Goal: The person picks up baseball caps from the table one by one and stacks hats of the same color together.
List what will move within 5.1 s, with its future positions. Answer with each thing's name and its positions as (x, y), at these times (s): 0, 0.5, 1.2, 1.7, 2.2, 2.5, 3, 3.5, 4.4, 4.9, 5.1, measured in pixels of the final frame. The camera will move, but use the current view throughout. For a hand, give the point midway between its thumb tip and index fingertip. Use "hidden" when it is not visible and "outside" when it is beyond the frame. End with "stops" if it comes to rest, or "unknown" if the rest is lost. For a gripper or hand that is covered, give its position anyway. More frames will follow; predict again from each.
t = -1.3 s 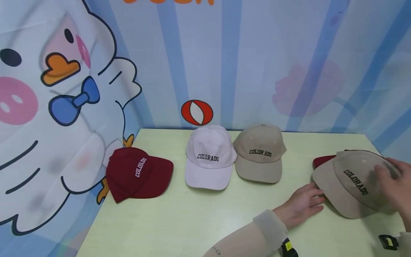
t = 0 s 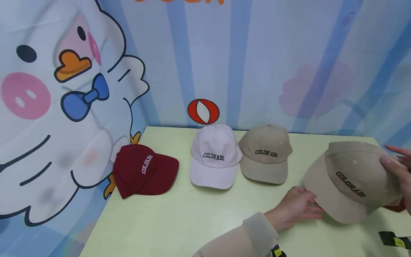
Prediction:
beige baseball cap: (352, 181) (335, 181) (299, 196) (290, 197) (281, 179) (277, 163) (272, 158) stops
left hand: (307, 190) (286, 166) (286, 158) (274, 155) (261, 141) (257, 132) (253, 129) (252, 134) stops
right hand: (371, 150) (346, 147) (301, 158) (298, 160) (298, 151) (293, 141) (285, 133) (283, 132) (279, 137) (279, 138) (282, 140)

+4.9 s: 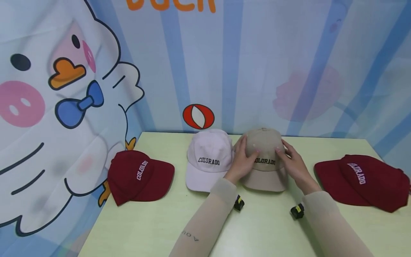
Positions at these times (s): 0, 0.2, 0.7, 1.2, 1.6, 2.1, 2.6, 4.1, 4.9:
dark red baseball cap: (139, 177) (139, 177) (139, 177) (139, 177) (139, 177) (139, 177) (141, 176) (150, 171) (193, 187)
left hand: (247, 140) (247, 141) (238, 144) (202, 142) (161, 146) (130, 156) (123, 166) (144, 143) (191, 158)
right hand: (273, 141) (276, 143) (275, 144) (234, 157) (199, 173) (180, 182) (172, 186) (182, 187) (213, 151)

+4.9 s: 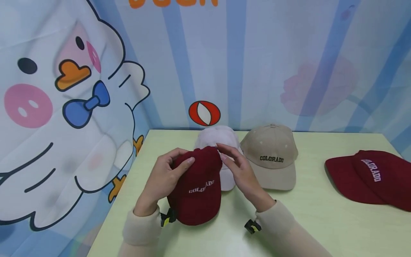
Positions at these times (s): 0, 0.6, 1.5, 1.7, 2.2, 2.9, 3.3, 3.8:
dark red baseball cap: (197, 186) (228, 204) (250, 210) (250, 210) (252, 210) (256, 212) stops
left hand: (195, 156) (225, 166) (241, 166) (241, 166) (242, 166) (244, 164) (252, 160) (288, 172)
right hand: (218, 149) (236, 163) (254, 166) (254, 167) (255, 165) (260, 166) (271, 163) (294, 170)

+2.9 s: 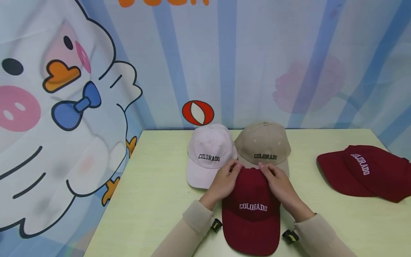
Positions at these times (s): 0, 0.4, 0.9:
left hand: (239, 162) (247, 158) (281, 169)
right hand: (254, 164) (265, 160) (287, 167)

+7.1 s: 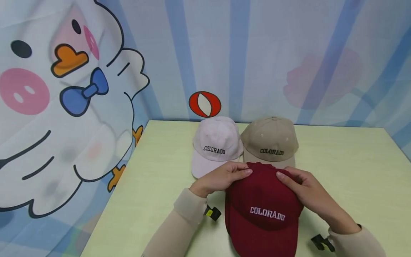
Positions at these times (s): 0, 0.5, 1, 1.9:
left hand: (248, 172) (241, 176) (237, 175) unknown

